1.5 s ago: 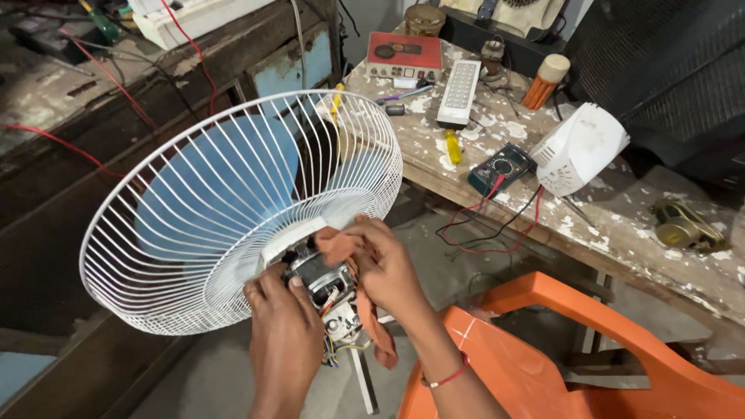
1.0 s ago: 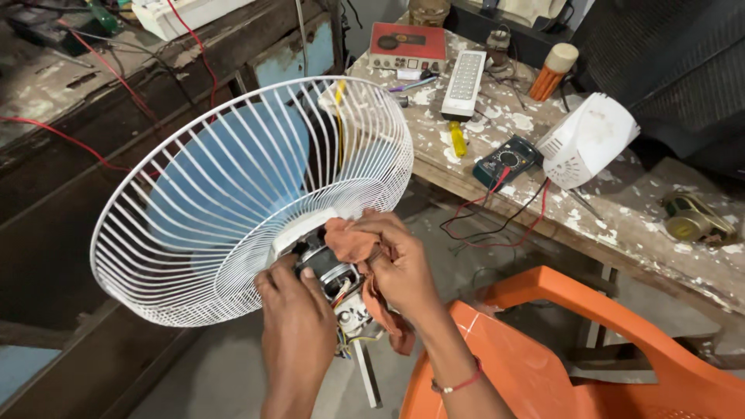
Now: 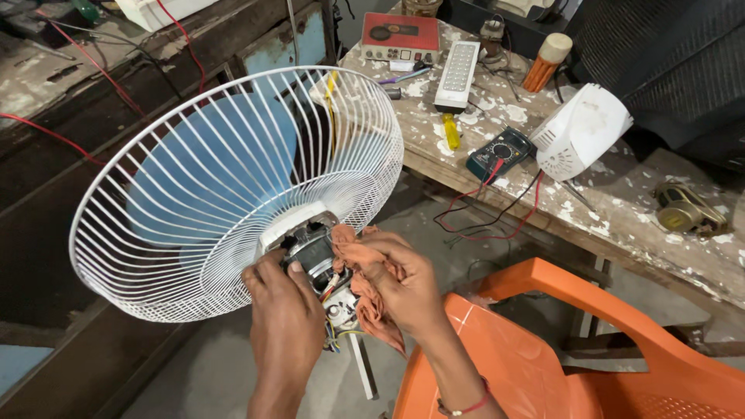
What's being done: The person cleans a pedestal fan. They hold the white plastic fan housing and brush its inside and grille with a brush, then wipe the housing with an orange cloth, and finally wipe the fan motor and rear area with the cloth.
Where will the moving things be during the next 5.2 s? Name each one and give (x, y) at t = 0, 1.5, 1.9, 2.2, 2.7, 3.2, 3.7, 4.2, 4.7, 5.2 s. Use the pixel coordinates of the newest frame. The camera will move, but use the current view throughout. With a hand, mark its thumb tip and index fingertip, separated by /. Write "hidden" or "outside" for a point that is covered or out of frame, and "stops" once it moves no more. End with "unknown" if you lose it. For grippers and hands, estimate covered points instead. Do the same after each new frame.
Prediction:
orange cloth: (365, 291) (390, 308) (414, 286) (382, 283) (364, 298) (362, 296) (407, 278) (367, 281) (360, 287) (369, 295)
white pedestal fan with blue blades: (275, 215) (277, 221) (289, 229) (291, 233) (286, 231) (284, 229) (290, 231) (285, 229) (287, 231) (280, 227)
left hand: (294, 267)/(278, 254) (299, 267)/(279, 259) (345, 307)/(292, 271) (341, 319)/(331, 299) (325, 318)/(320, 307) (330, 318)/(323, 307) (343, 315)/(329, 304) (335, 313)/(325, 299) (333, 316)/(325, 305) (328, 313)/(321, 303)
right hand: (364, 262)/(354, 249) (423, 322)/(412, 295) (413, 310)/(417, 290) (378, 315)/(373, 288) (345, 301)/(355, 298) (343, 298)/(354, 299) (405, 291)/(411, 287) (375, 316)/(358, 289) (364, 323)/(359, 315) (378, 322)/(372, 303)

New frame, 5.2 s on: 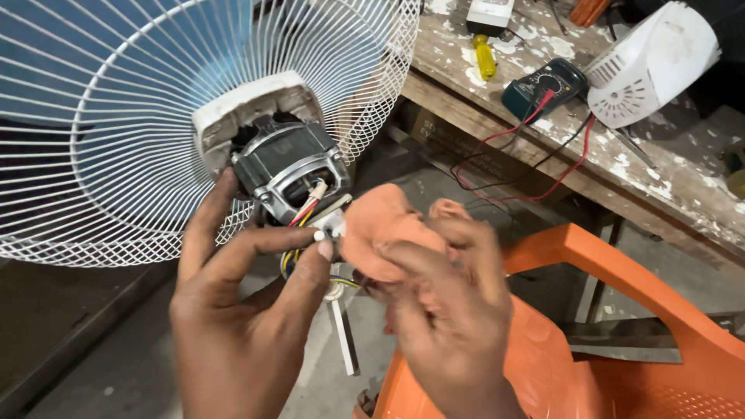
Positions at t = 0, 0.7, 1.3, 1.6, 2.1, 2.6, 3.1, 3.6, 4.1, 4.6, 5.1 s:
orange cloth: (384, 230) (369, 237) (395, 243) (394, 234) (339, 200) (350, 233) (351, 259) (406, 289) (381, 355) (354, 357) (297, 232)
white pedestal fan with blue blades: (244, 93) (238, 100) (247, 104) (246, 106) (241, 98) (225, 96) (210, 101) (226, 101) (243, 97) (225, 86) (227, 83)
left hand: (319, 251)/(309, 235) (313, 254)/(303, 237) (294, 254)/(281, 238) (296, 254)/(282, 238) (298, 251)/(287, 234) (292, 258)/(281, 235) (275, 270)/(267, 249) (263, 287)/(251, 262) (282, 275)/(267, 257) (288, 267)/(277, 245) (291, 262)/(277, 234)
right hand: (394, 274)/(389, 242) (336, 270)/(341, 251) (370, 266)/(378, 235) (357, 263)/(372, 232) (337, 254)/(309, 219) (323, 274)/(323, 260) (411, 255)/(406, 237) (411, 304)/(408, 244) (387, 257)/(429, 258) (332, 254)/(332, 219) (325, 253)/(299, 217)

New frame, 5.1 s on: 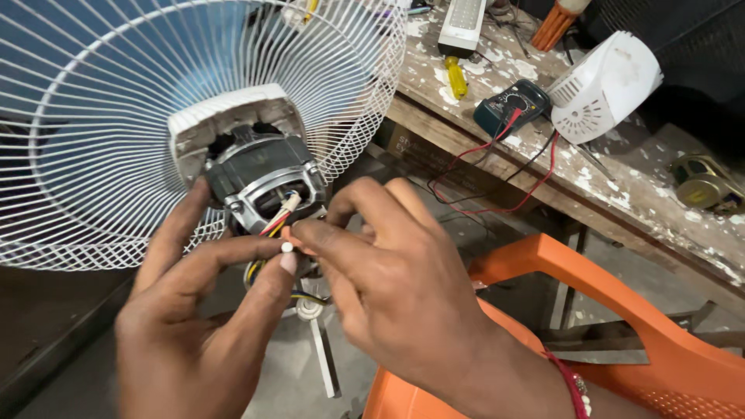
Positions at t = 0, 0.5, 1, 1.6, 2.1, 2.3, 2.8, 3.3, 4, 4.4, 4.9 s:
orange cloth: (296, 240) (317, 332) (333, 366) (325, 329) (311, 338) (308, 336) (292, 375) (315, 323) (302, 355) (334, 375) (313, 372)
white pedestal fan with blue blades: (227, 102) (228, 102) (231, 101) (204, 105) (197, 97) (193, 94) (192, 98) (185, 97) (194, 89) (208, 99) (172, 93)
left hand: (287, 269)/(273, 243) (278, 259)/(262, 241) (281, 262)/(266, 245) (270, 269)/(261, 258) (267, 266)/(256, 248) (245, 282)/(245, 238) (226, 280)/(193, 234) (238, 288)/(229, 238) (257, 269)/(249, 241) (286, 271)/(273, 243) (260, 269)/(249, 231)
right hand: (322, 259)/(297, 225) (329, 329)/(324, 309) (307, 259)/(299, 238) (299, 252)/(292, 231) (293, 240)/(281, 226) (291, 232)/(277, 221) (246, 258)/(251, 235) (329, 196)/(319, 185) (296, 251)/(323, 254) (325, 278)/(330, 254) (316, 263)/(295, 246)

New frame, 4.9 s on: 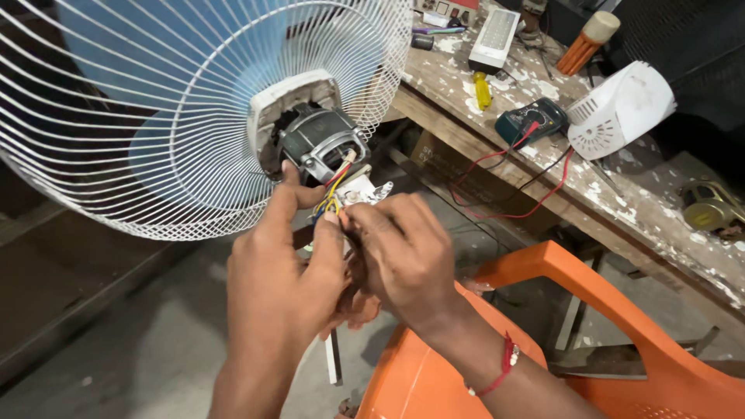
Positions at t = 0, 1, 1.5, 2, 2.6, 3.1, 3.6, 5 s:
orange cloth: (355, 303) (362, 284) (367, 290) (377, 271) (353, 273) (379, 273) (360, 269) (354, 271)
white pedestal fan with blue blades: (282, 86) (299, 88) stops
left hand: (325, 219)/(316, 193) (310, 218)/(310, 201) (318, 220)/(315, 202) (312, 224)/(313, 208) (310, 223)/(310, 205) (317, 220)/(313, 201) stops
right hand: (363, 224)/(352, 206) (369, 223)/(355, 202) (376, 196)/(373, 172) (372, 232)/(355, 182) (375, 238)/(359, 207) (398, 219)/(403, 195) (375, 235)/(352, 189) (346, 230)/(382, 224)

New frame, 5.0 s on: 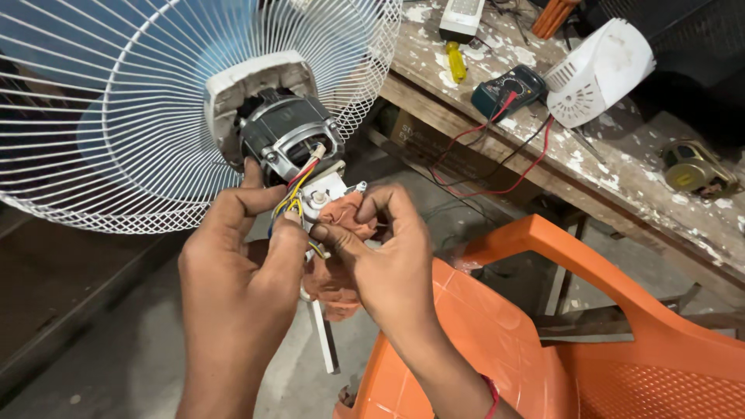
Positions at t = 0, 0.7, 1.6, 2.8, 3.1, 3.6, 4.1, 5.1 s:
orange cloth: (334, 268) (370, 250) (374, 238) (390, 268) (377, 248) (369, 246) (360, 243) (374, 264)
white pedestal fan with blue blades: (249, 70) (248, 76) (260, 71) (249, 72) (246, 68) (230, 63) (214, 65) (254, 78)
left hand: (291, 218)/(285, 203) (331, 202)/(299, 194) (328, 187)/(298, 189) (334, 204)/(303, 198) (331, 191)/(302, 186) (315, 173)/(294, 190) (299, 186)/(276, 204) (315, 196)/(295, 212)
right hand: (322, 224)/(360, 215) (367, 193)/(367, 187) (368, 188)/(378, 161) (339, 134)/(344, 112) (335, 128)/(333, 112) (324, 102)/(333, 110) (284, 91)/(295, 87) (362, 128)/(360, 138)

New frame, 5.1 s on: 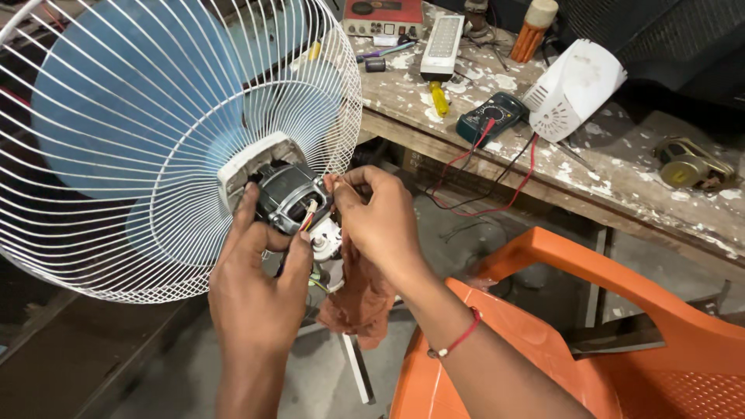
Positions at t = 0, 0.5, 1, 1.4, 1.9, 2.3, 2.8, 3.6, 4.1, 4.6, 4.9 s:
orange cloth: (359, 291) (361, 296) (345, 308) (333, 306) (357, 281) (364, 291) (358, 292) (366, 307) (271, 322) (287, 215) (285, 215)
white pedestal fan with blue blades: (242, 154) (234, 154) (229, 150) (227, 148) (243, 154) (247, 156) (248, 154) (245, 151) (216, 165) (210, 174) (210, 175)
left hand: (301, 239)/(286, 254) (287, 243)/(267, 259) (275, 242)/(253, 257) (279, 236)/(264, 252) (294, 241)/(276, 262) (287, 241)/(260, 225) (281, 242)/(232, 196) (283, 238)/(263, 257) (252, 248)/(255, 197) (253, 285)/(267, 196) (250, 284)/(259, 196)
right hand: (336, 177)/(337, 185) (322, 185)/(328, 188) (294, 233)/(291, 225) (318, 211)/(324, 209) (327, 192)/(320, 186) (333, 214)/(327, 213) (324, 203)/(317, 198) (351, 224)/(346, 222) (270, 319)/(281, 309) (282, 232)/(283, 212) (275, 233)/(272, 217)

